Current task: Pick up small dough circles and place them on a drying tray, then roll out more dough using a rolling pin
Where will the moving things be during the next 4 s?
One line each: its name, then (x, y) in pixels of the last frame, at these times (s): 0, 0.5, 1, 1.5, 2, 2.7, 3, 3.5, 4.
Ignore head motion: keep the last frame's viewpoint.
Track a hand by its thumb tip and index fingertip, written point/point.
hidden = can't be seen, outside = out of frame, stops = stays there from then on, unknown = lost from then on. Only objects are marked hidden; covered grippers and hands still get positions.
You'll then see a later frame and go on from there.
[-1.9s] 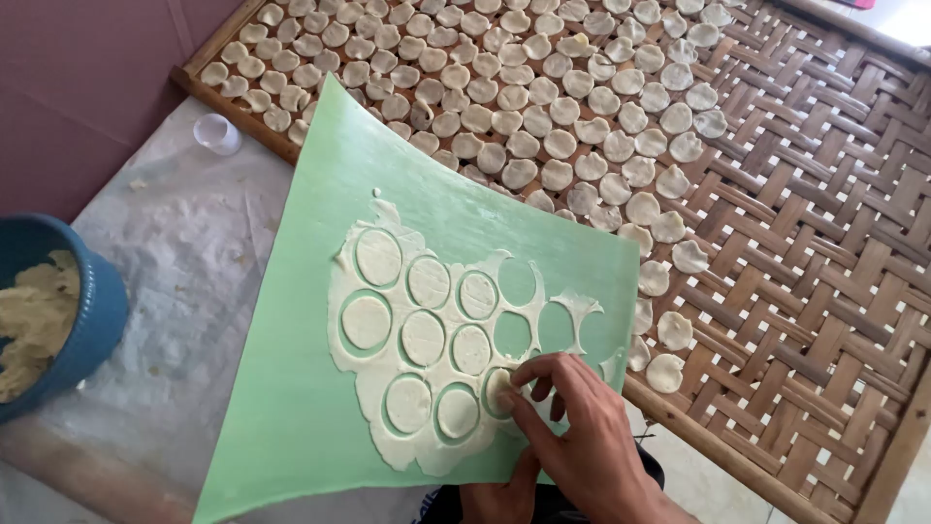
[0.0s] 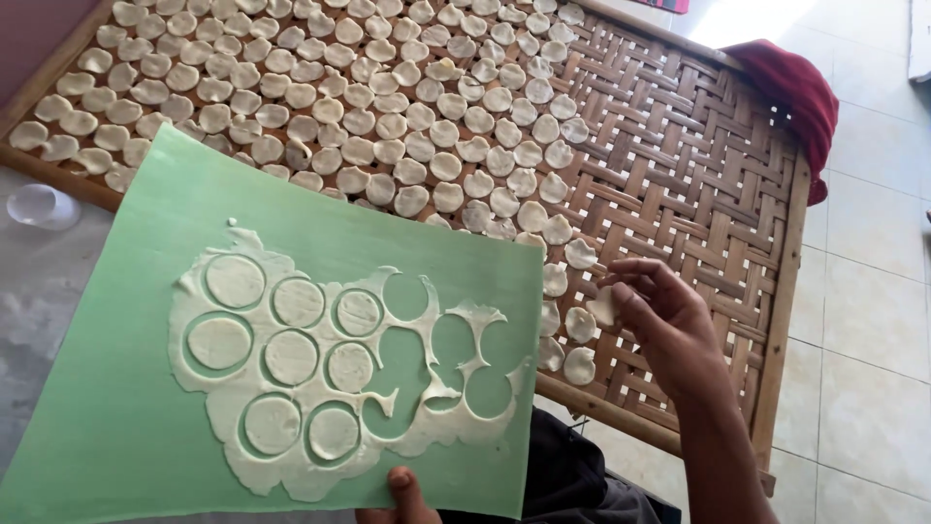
small dough circle: (601, 306) (589, 295) (597, 306) (583, 304) (580, 301) (575, 309) stops
small dough circle: hidden hidden (362, 380) (373, 378) (367, 380) (347, 400) (347, 400) (357, 391) (355, 393)
small dough circle: hidden hidden (345, 446) (357, 443) (350, 447) (365, 452) stops
small dough circle: hidden hidden (304, 371) (318, 365) (312, 369) (325, 375) stops
small dough circle: hidden hidden (286, 438) (299, 434) (293, 436) (312, 445) stops
small dough circle: hidden hidden (236, 357) (253, 350) (245, 352) (264, 360) (264, 368) (265, 361) (261, 361)
small dough circle: hidden hidden (252, 296) (269, 290) (260, 291) (272, 297) stops
right hand: (620, 295)/(614, 271) (597, 290)/(601, 258) (592, 303)/(610, 268) (583, 303)/(589, 289) (592, 300)/(597, 293) (371, 413)/(363, 396) (365, 411)/(363, 394) (377, 408)/(379, 390) (372, 401)/(370, 388)

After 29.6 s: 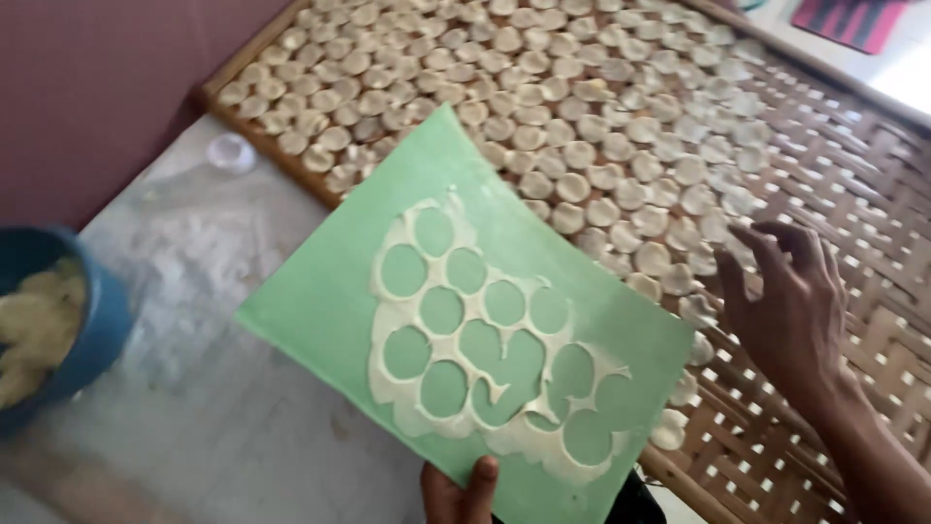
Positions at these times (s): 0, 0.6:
green plastic sheet with rolled dough: (468, 327) (325, 380)
left hand: (490, 466)/(475, 418) (321, 493)/(329, 453)
right hand: (715, 259)/(726, 235) (363, 303)/(358, 274)

